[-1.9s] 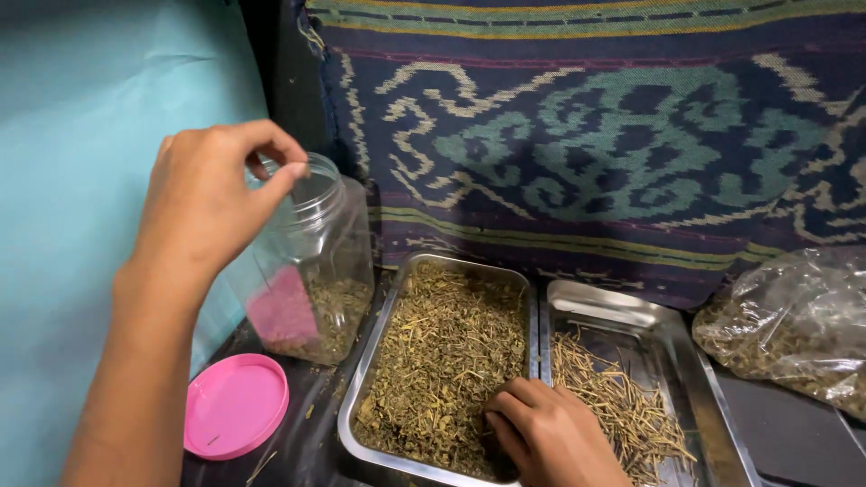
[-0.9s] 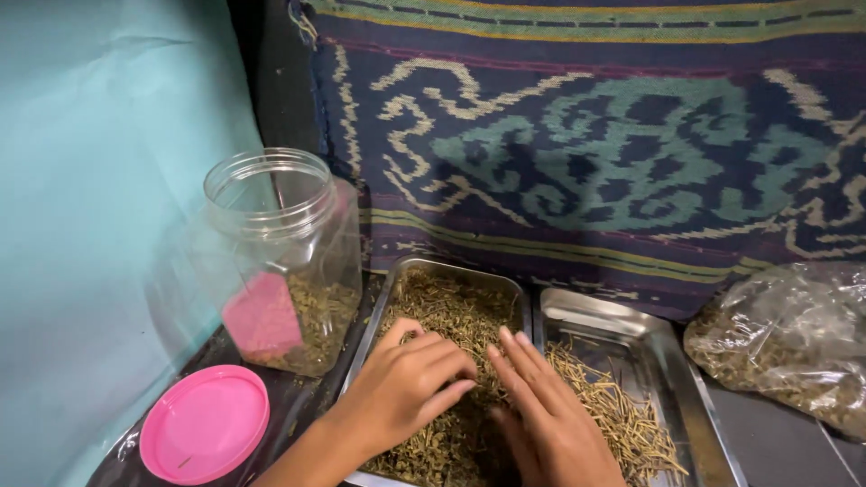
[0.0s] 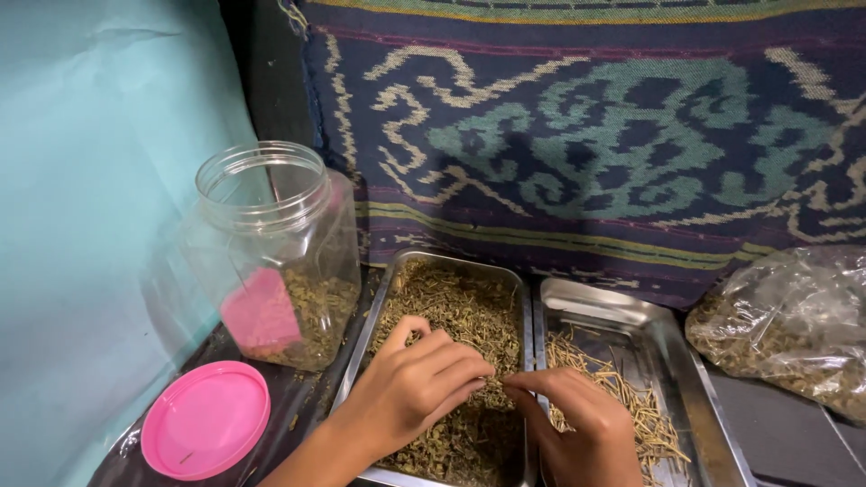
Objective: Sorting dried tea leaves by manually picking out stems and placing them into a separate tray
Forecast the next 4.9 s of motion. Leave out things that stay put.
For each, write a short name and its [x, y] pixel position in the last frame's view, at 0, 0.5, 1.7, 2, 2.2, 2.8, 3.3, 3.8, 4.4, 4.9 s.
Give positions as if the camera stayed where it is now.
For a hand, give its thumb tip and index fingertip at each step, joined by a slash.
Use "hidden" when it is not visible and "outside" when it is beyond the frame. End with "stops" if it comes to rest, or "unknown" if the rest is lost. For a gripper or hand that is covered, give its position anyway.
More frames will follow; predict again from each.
thin pale tea stem: [495, 380] [527, 362] hidden hidden hidden hidden hidden hidden hidden hidden
left hand: [485, 381]/[487, 368] [465, 360]/[476, 340] [465, 389]/[473, 361] [462, 389]/[476, 357] [464, 384]/[476, 361] [474, 383]/[490, 386] [281, 193]/[288, 214] [279, 176]/[286, 172] [438, 431]/[436, 406] [461, 420]/[449, 416]
right hand: [508, 393]/[507, 384] [542, 376]/[535, 363] [513, 358]/[510, 342] [514, 361]/[513, 359] [507, 355]/[505, 361] [487, 393]/[489, 395] [484, 402]/[482, 398] [481, 407]/[483, 401] [484, 408]/[482, 399] [478, 412]/[476, 408]

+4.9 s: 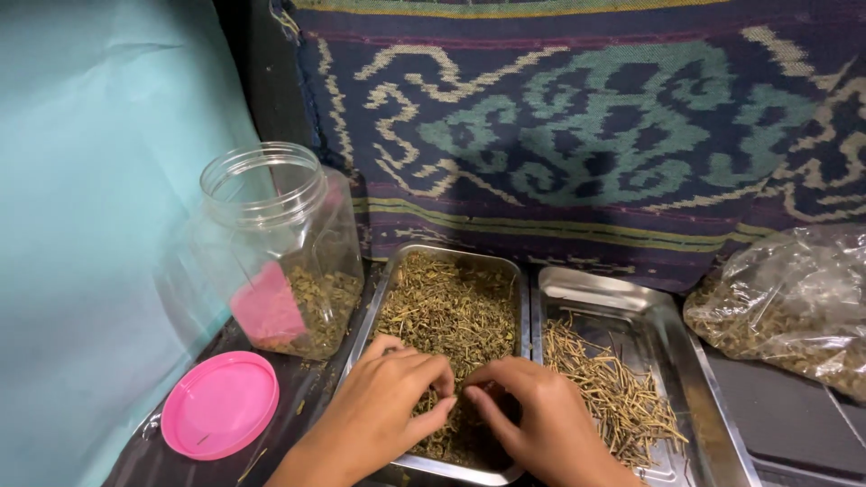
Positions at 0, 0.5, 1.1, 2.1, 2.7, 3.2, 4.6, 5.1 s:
left hand: [454, 401]/[442, 398] [391, 287]/[402, 295] [397, 245]/[410, 252] [412, 307]/[434, 290] [412, 302]/[429, 291] [414, 304]/[433, 294] [458, 341]/[449, 341] [459, 334]/[431, 349]
right hand: [469, 394]/[468, 390] [468, 389]/[468, 389] [472, 389]/[473, 383] [465, 374]/[446, 330] [475, 324]/[462, 317] [475, 382]/[481, 377] [481, 347]/[485, 356] [580, 376]/[554, 365]

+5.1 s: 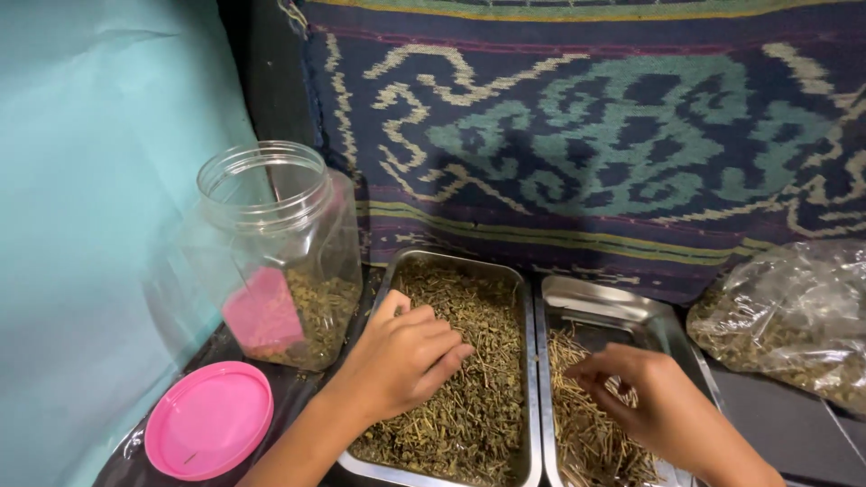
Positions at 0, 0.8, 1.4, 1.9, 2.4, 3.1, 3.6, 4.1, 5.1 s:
thin pale tea stem: hidden hidden [503, 398] [496, 388] [537, 390] hidden hidden hidden hidden
left hand: [471, 349]/[439, 364] [476, 373]/[484, 365] [498, 388]/[480, 387] [458, 376]/[491, 373] [525, 391]/[519, 375] [461, 352]/[456, 340] [462, 360]/[468, 345] [495, 371]/[501, 352] [349, 228]/[354, 217]
right hand: [590, 392]/[564, 379] [552, 401]/[540, 387] [509, 407]/[510, 397] [512, 412]/[513, 405] [522, 421]/[539, 353] [605, 362]/[604, 354] [575, 378]/[570, 361] [494, 362]/[492, 350] [482, 408]/[473, 402]

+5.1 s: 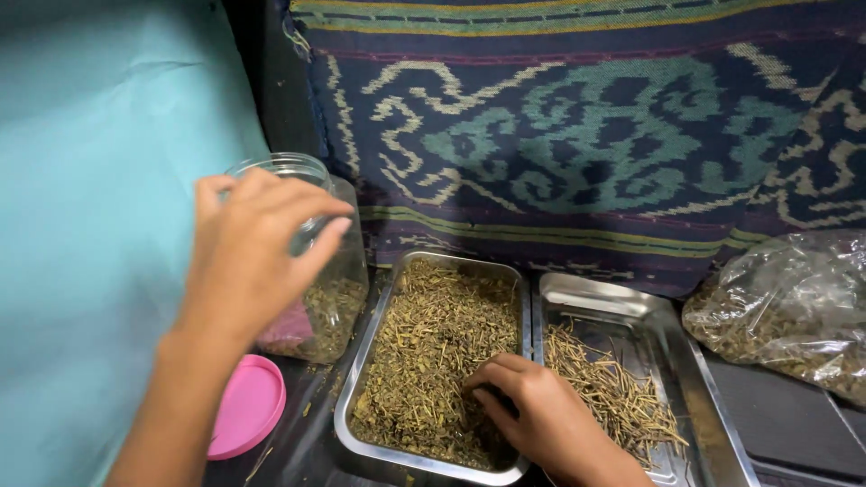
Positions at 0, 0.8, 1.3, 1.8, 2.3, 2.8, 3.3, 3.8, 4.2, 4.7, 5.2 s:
left hand: [344, 226]/[349, 216] [455, 372]/[469, 347] [453, 329]/[447, 328] [468, 338]/[463, 335] [468, 347]/[463, 341] [462, 357]/[459, 349] [479, 390]/[464, 367] [477, 352]/[469, 345] [452, 360]/[447, 357] [463, 379]/[456, 374] [440, 376]/[433, 374]
right hand: [475, 395]/[467, 389] [487, 379]/[481, 370] [475, 383]/[470, 372] [480, 385]/[478, 380] [480, 384]/[481, 379] [469, 394]/[478, 384] [482, 382]/[485, 376] [484, 370]/[480, 360] [558, 349]/[553, 343] [545, 370]/[541, 365] [540, 375]/[537, 368]

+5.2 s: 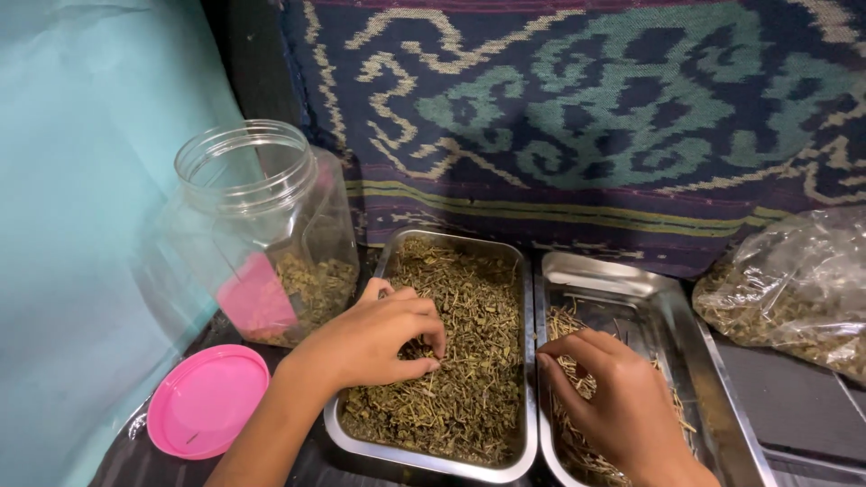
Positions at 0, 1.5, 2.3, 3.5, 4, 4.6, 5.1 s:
left hand: [438, 367]/[431, 364] [476, 347]/[480, 318] [419, 342]/[419, 325] [497, 359]/[489, 354] [449, 316]/[450, 308] [452, 315]/[456, 308] [459, 328]/[466, 321]
right hand: [546, 366]/[542, 358] [544, 350]/[537, 343] [605, 367]/[601, 374] [494, 368]/[497, 365] [612, 355]/[600, 349] [479, 375]/[474, 361] [489, 373]/[490, 362]

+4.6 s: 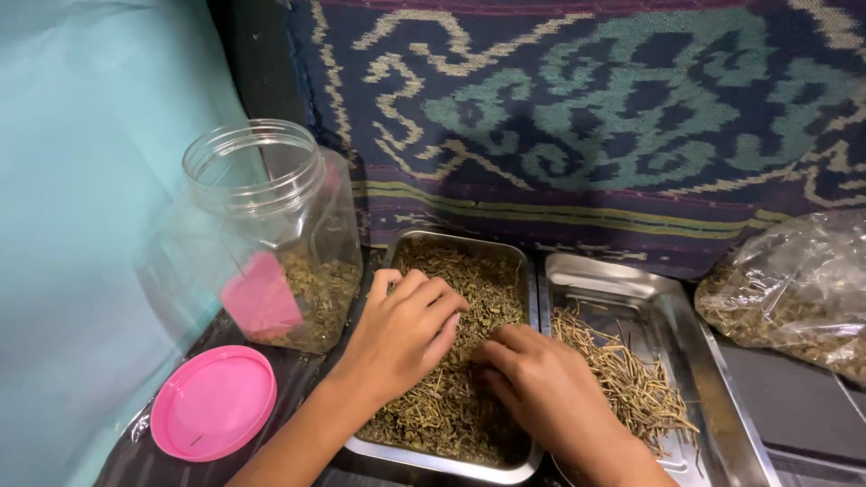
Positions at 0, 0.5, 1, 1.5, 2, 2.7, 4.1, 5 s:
left hand: [458, 316]/[462, 308] [466, 329]/[472, 322] [483, 351]/[488, 340] [485, 366]/[483, 347] [469, 388]/[459, 374] [484, 375]/[475, 364] [461, 330]/[462, 323] [466, 338]/[464, 335]
right hand: [485, 375]/[480, 361] [495, 374]/[496, 362] [494, 378]/[492, 376] [513, 361]/[508, 352] [552, 346]/[547, 339] [538, 357]/[537, 346] [512, 371]/[511, 365] [491, 373]/[491, 359]

